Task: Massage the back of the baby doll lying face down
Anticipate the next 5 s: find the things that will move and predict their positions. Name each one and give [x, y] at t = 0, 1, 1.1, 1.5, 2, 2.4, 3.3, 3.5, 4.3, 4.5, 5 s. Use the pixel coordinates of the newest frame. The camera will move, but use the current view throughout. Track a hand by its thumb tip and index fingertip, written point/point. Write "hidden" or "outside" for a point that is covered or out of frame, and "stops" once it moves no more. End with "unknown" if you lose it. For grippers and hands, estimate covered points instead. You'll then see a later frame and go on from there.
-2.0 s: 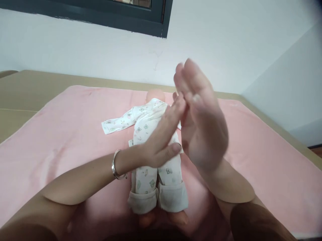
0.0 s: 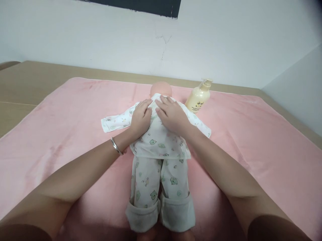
left hand: [149, 109]/[154, 102] [154, 105]/[156, 104] [155, 105]/[155, 106] [156, 105]/[156, 108] [156, 108]/[157, 107] [156, 110]/[157, 115] [156, 112]/[157, 113] [157, 108]/[157, 102] [154, 108]/[156, 108] [156, 110]/[159, 107] [157, 111]/[161, 109]
right hand: [158, 109]/[155, 102] [161, 111]/[165, 108] [162, 110]/[164, 109] [163, 110]/[164, 110] [162, 111]/[166, 113] [162, 106]/[168, 110] [161, 108]/[166, 110] [161, 113]/[168, 109] [161, 108]/[163, 103] [162, 107]/[163, 104] [163, 109]/[162, 106]

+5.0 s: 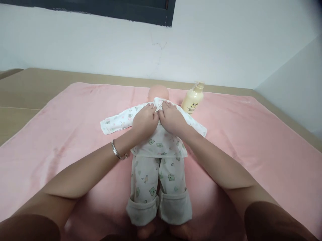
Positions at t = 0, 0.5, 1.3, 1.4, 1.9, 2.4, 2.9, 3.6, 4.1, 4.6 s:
left hand: [154, 112]/[158, 111] [153, 109]/[152, 104] [152, 109]/[152, 103] [153, 109]/[152, 103] [153, 109]/[152, 103] [153, 109]/[152, 103] [152, 109]/[152, 104] [153, 112]/[152, 108] [152, 109]/[153, 107] [153, 106]/[152, 111]
right hand: [160, 110]/[159, 107] [158, 110]/[161, 101] [158, 111]/[160, 101] [158, 110]/[160, 101] [158, 110]/[160, 101] [158, 111]/[160, 101] [158, 111]/[159, 101] [159, 110]/[161, 106] [158, 111]/[159, 111] [161, 111]/[161, 115]

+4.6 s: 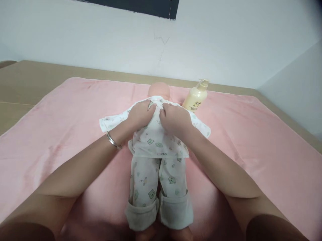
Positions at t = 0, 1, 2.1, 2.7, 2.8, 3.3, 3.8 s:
left hand: [154, 104]/[153, 109] [154, 111]/[156, 110] [155, 112]/[157, 105] [157, 113]/[157, 105] [156, 112]/[157, 107] [153, 107]/[154, 101] [150, 109]/[153, 101]
right hand: [162, 110]/[162, 113] [160, 110]/[160, 108] [160, 108]/[159, 103] [161, 105]/[160, 102] [161, 107]/[161, 102] [159, 108]/[162, 99] [157, 109]/[154, 102]

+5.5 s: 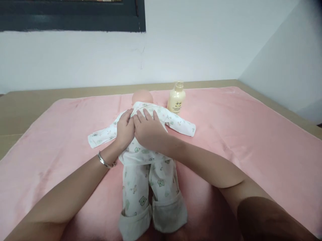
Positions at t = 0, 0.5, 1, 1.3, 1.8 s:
left hand: [134, 118]/[137, 110] [136, 94]/[147, 95] [147, 69]/[157, 77] [148, 68]/[160, 76] [125, 86]/[134, 90]
right hand: [137, 130]/[135, 116] [171, 88]/[173, 74] [173, 90]/[174, 75] [171, 92]/[170, 83] [170, 94]/[171, 85]

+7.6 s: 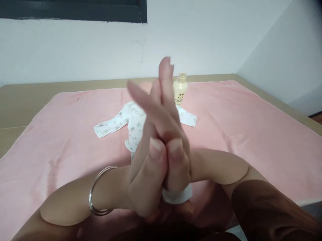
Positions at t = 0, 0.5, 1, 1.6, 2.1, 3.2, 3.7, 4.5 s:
baby doll in white patterned pajamas: [140, 137] [140, 137] [152, 139] [155, 141] stops

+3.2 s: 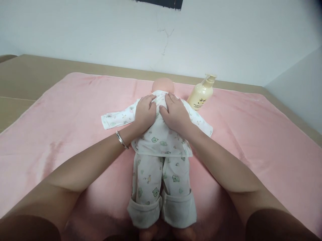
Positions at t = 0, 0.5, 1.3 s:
left hand: [153, 103]/[158, 98] [153, 104]/[158, 98] [161, 109]/[161, 100]

